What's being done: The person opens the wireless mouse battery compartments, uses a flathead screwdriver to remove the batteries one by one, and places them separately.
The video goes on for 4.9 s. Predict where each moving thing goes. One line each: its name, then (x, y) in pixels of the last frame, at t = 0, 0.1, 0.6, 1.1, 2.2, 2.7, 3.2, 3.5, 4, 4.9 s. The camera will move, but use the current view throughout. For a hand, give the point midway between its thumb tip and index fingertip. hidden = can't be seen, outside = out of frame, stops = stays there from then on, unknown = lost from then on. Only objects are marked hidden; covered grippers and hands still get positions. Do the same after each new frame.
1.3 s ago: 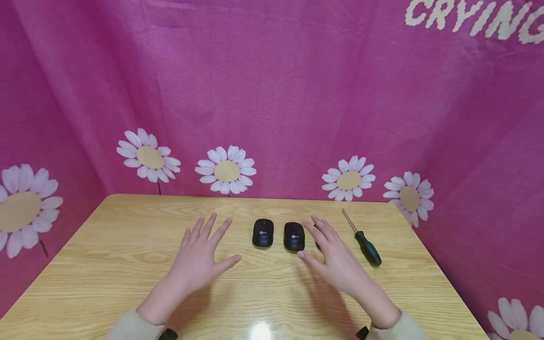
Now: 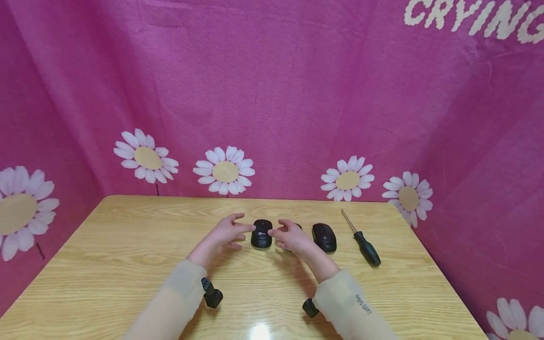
black wireless mouse: (262, 233) (262, 233) (261, 233) (259, 234) (261, 221) (261, 216) (263, 227) (265, 234) (263, 246) (263, 253)
left hand: (254, 218) (255, 220) (257, 225) (255, 227) (256, 216) (256, 212) (255, 225) (257, 232) (257, 243) (257, 252)
right hand: (277, 223) (276, 224) (271, 227) (271, 226) (274, 220) (276, 217) (279, 229) (281, 236) (278, 244) (277, 252)

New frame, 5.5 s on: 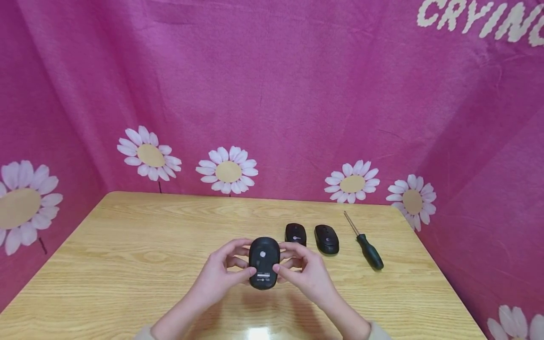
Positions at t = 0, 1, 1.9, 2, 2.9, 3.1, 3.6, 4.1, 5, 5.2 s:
black wireless mouse: (264, 263) (264, 281) (263, 281) (263, 281) (257, 284) (248, 283) (220, 273) (198, 264) (193, 269) (193, 269)
black battery cover: (266, 244) (266, 261) (268, 257) (268, 256) (269, 245) (268, 238) (264, 227) (252, 224) (241, 231) (239, 232)
blue AA battery: hidden hidden hidden hidden (265, 279) (256, 277) (228, 267) (205, 257) (200, 262) (200, 262)
left hand: (260, 252) (261, 266) (260, 266) (260, 266) (254, 268) (246, 266) (219, 258) (198, 251) (193, 255) (193, 256)
right hand: (277, 254) (273, 263) (272, 259) (272, 259) (275, 245) (275, 237) (271, 227) (259, 223) (248, 229) (247, 231)

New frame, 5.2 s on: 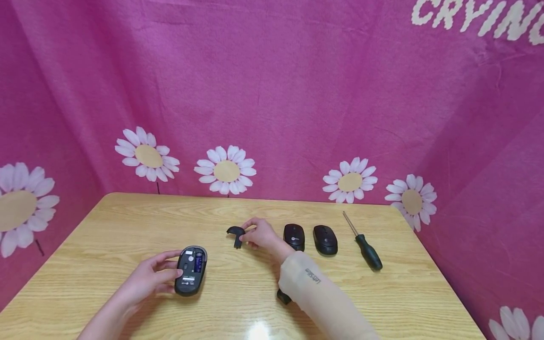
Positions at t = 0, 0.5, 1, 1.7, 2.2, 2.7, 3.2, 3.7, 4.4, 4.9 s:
black wireless mouse: (190, 270) (191, 269) (191, 268) (196, 263) (203, 261) (219, 265) (238, 277) (250, 299) (255, 300) (267, 281)
blue AA battery: (198, 263) (199, 263) (198, 261) (203, 255) (211, 252) (228, 257) (247, 272) (261, 298) (266, 301) (277, 285)
left hand: (191, 257) (192, 256) (191, 254) (196, 250) (203, 247) (218, 250) (238, 260) (252, 278) (254, 277) (256, 270)
right hand: (246, 231) (245, 232) (244, 233) (249, 222) (256, 214) (266, 223) (263, 243) (261, 269) (266, 274) (280, 261)

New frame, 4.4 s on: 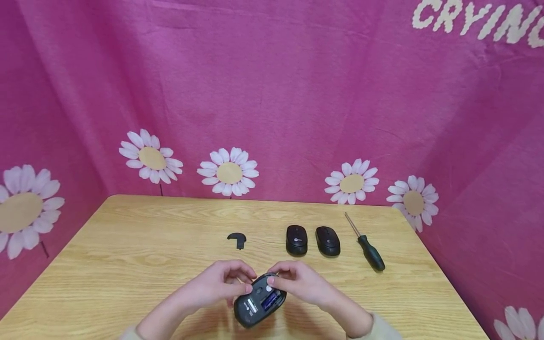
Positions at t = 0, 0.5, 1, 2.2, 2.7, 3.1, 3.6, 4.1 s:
black wireless mouse: (260, 300) (271, 282) (269, 276) (258, 276) (249, 273) (247, 271) (244, 272) (242, 272)
blue AA battery: (270, 301) (281, 285) (279, 282) (268, 281) (258, 277) (256, 276) (254, 277) (251, 277)
left hand: (258, 278) (261, 271) (270, 270) (263, 271) (254, 268) (251, 267) stops
right hand: (270, 274) (284, 262) (284, 258) (294, 252) (319, 235) (342, 225) (357, 226) (365, 236)

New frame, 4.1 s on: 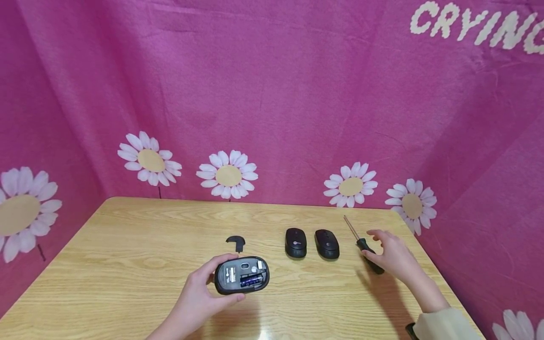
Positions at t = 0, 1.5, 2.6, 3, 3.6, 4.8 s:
green-handled screwdriver: (364, 246) (361, 245) (366, 241) (366, 236) (361, 226) (331, 227)
right hand: (364, 239) (360, 245) (366, 241) (369, 236) (363, 226) (337, 234)

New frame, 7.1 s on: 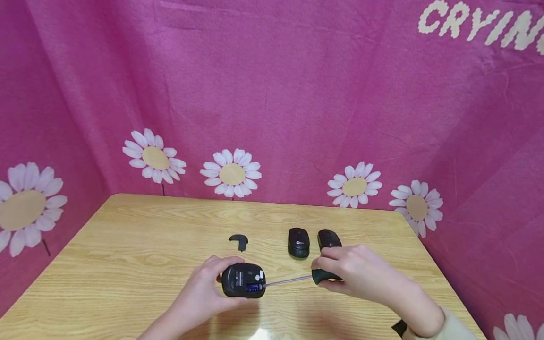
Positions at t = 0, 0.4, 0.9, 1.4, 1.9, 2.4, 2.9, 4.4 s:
black wireless mouse: (243, 280) (242, 281) (239, 280) (240, 276) (241, 270) (244, 270) (242, 270) (233, 273)
green-handled screwdriver: (315, 276) (315, 276) (318, 278) (312, 279) (308, 280) (308, 279) (312, 275) (322, 264)
blue AA battery: (253, 288) (253, 288) (248, 286) (247, 281) (248, 274) (250, 272) (249, 272) (241, 276)
left hand: (251, 277) (251, 276) (246, 273) (245, 270) (244, 265) (246, 264) (246, 264) (239, 266)
right hand: (319, 272) (319, 272) (319, 276) (316, 277) (311, 277) (311, 275) (315, 271) (325, 260)

